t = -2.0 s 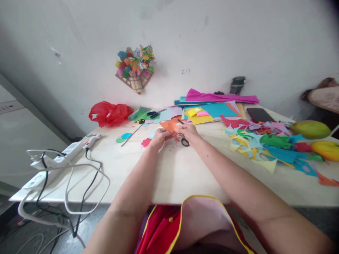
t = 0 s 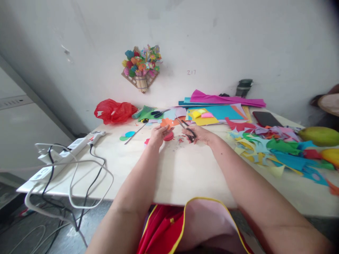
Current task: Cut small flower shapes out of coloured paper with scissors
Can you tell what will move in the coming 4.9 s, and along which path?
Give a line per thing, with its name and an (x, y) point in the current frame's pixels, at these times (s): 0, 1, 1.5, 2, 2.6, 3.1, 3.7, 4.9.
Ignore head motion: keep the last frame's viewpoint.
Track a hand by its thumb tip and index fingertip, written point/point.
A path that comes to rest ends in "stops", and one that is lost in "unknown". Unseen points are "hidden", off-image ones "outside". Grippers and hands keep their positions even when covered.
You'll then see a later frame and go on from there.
right hand: (181, 130)/(185, 135) (176, 134)/(182, 138) (176, 133)/(182, 138) (176, 134)/(182, 139) (177, 135)/(183, 138) (176, 135)/(182, 138) (175, 134)/(181, 138) (182, 137)/(187, 141)

